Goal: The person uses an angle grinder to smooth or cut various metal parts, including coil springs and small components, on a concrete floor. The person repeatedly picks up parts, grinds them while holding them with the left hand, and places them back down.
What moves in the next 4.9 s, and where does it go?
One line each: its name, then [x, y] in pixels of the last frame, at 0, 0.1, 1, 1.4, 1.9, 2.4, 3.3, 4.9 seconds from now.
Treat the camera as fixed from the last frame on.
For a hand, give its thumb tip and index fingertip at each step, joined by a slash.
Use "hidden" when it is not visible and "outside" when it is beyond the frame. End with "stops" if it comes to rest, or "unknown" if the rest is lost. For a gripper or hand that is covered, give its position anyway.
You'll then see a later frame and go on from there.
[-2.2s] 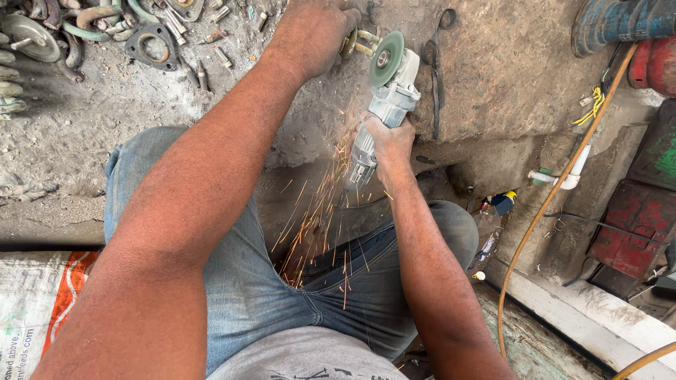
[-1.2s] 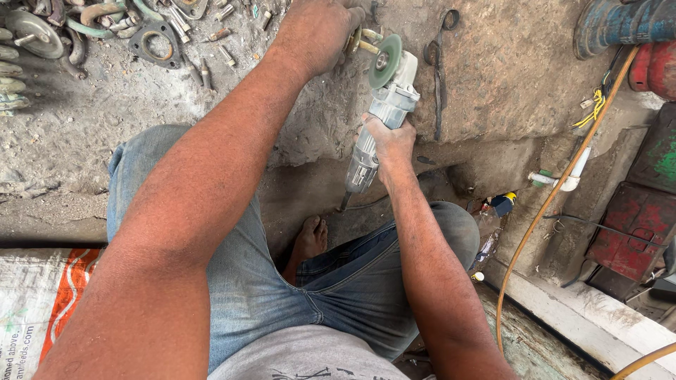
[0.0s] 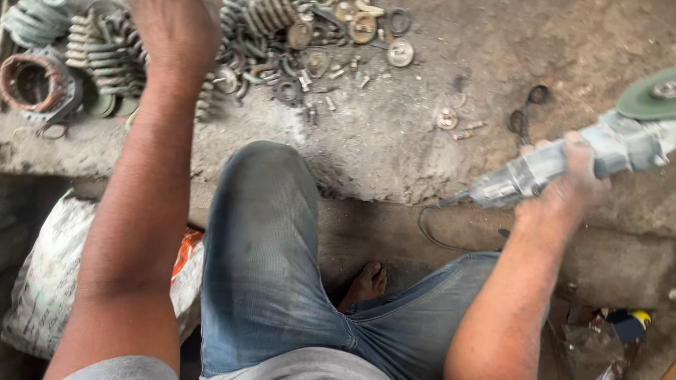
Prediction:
grey angle grinder with green disc: [586, 151] [599, 152] outside [673, 240] outside [671, 170] [650, 84] [557, 47]
yellowish metal coil with tube ends: [186, 45] [161, 40] [169, 38] stops
small round metal cap: [448, 118] [448, 118] [470, 134] hidden hidden hidden hidden hidden
right hand: [571, 143]/[582, 132] [577, 136]/[585, 133] outside/[670, 165] outside outside outside [610, 70]/[671, 63] [527, 36]/[564, 38]

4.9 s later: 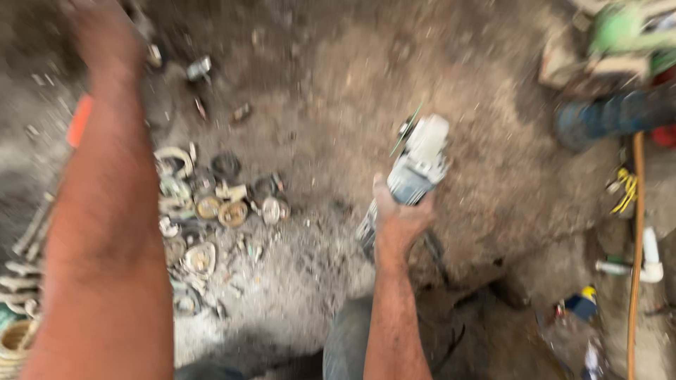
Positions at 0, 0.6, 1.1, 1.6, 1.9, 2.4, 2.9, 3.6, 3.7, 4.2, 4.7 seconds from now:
grey angle grinder with green disc: [410, 177] [439, 198] [458, 297] [393, 291] [385, 283] [383, 277] stops
tan metal coil with green tube ends: hidden [322, 254] [318, 244] [325, 239] [328, 240] [330, 241] stops
left hand: [133, 6]/[127, 3] [307, 267]/[307, 241] [314, 266]/[311, 230] [312, 245]/[314, 228] [314, 239]/[318, 226] [315, 238]/[321, 224] stops
right hand: [382, 177]/[412, 166] [423, 185]/[456, 174] [433, 303]/[445, 277] [377, 303]/[383, 289] [369, 295]/[375, 282] [368, 290]/[375, 274] stops

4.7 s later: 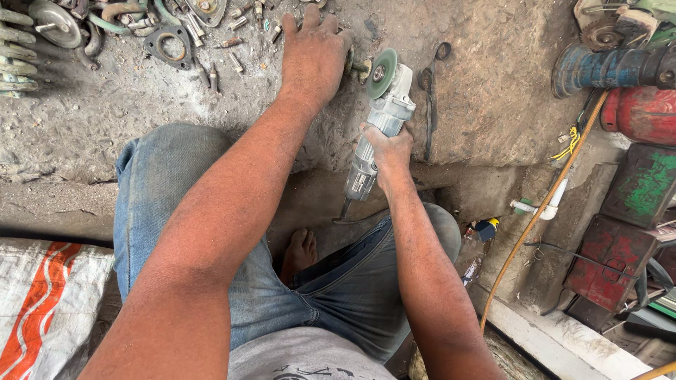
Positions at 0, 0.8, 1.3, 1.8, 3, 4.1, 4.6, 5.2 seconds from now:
grey angle grinder with green disc: [381, 121] [395, 120] [396, 121] [387, 124] [380, 134] [387, 127] [386, 122] [383, 127]
tan metal coil with green tube ends: [348, 61] [351, 41] [356, 58] stops
left hand: [331, 50]/[342, 40] [328, 45]/[348, 9] [337, 71]/[354, 32] [329, 55]/[349, 35] [334, 57]/[348, 41] [338, 66]/[360, 36] [332, 66]/[352, 45] [337, 70]/[347, 47]
right hand: [365, 128]/[373, 119] [378, 124]/[384, 118] [380, 124]/[383, 120] [372, 128]/[376, 122] [366, 139]/[369, 129] [371, 131]/[375, 126] stops

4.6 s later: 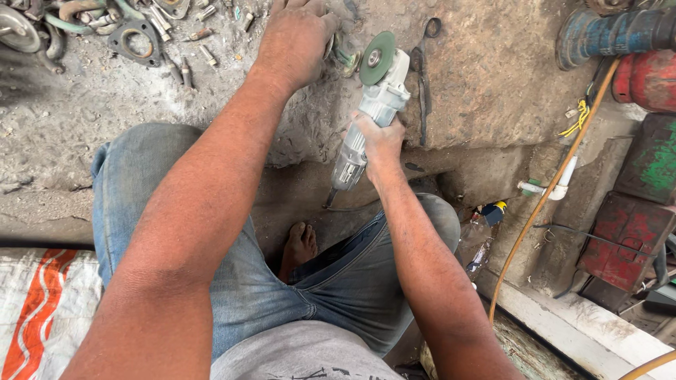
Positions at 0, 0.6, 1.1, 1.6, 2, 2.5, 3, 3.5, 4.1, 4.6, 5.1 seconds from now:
tan metal coil with green tube ends: [332, 47] [335, 44] [334, 45] [337, 44] [338, 43] [337, 44] [337, 42] [337, 45] [335, 43] [336, 31] [338, 47]
left hand: [313, 52]/[332, 27] [319, 55]/[327, 30] [320, 50]/[327, 28] [322, 31]/[329, 20] [322, 37]/[328, 28] [323, 33]/[329, 26] [324, 36]/[331, 26] [322, 34]/[326, 27] [327, 33]/[338, 14] [327, 41]/[335, 18] [324, 37]/[332, 26]

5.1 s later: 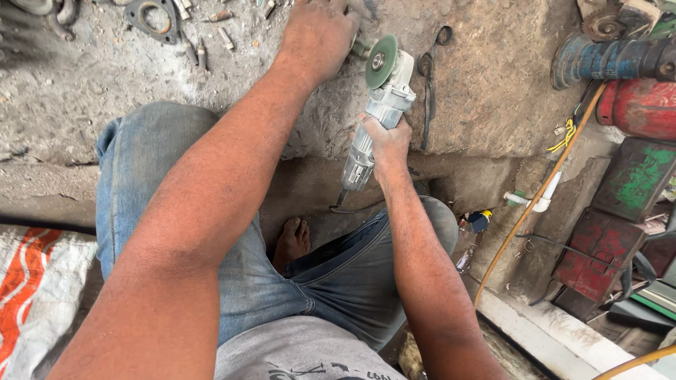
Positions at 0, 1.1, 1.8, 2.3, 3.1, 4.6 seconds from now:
tan metal coil with green tube ends: [353, 44] [350, 42] [352, 41] [352, 41] [352, 25] [349, 38]
left hand: [341, 33]/[349, 24] [341, 32]/[351, 19] [342, 31]/[357, 17] [341, 32]/[353, 16] [341, 47]/outside [332, 30]/[347, 16]

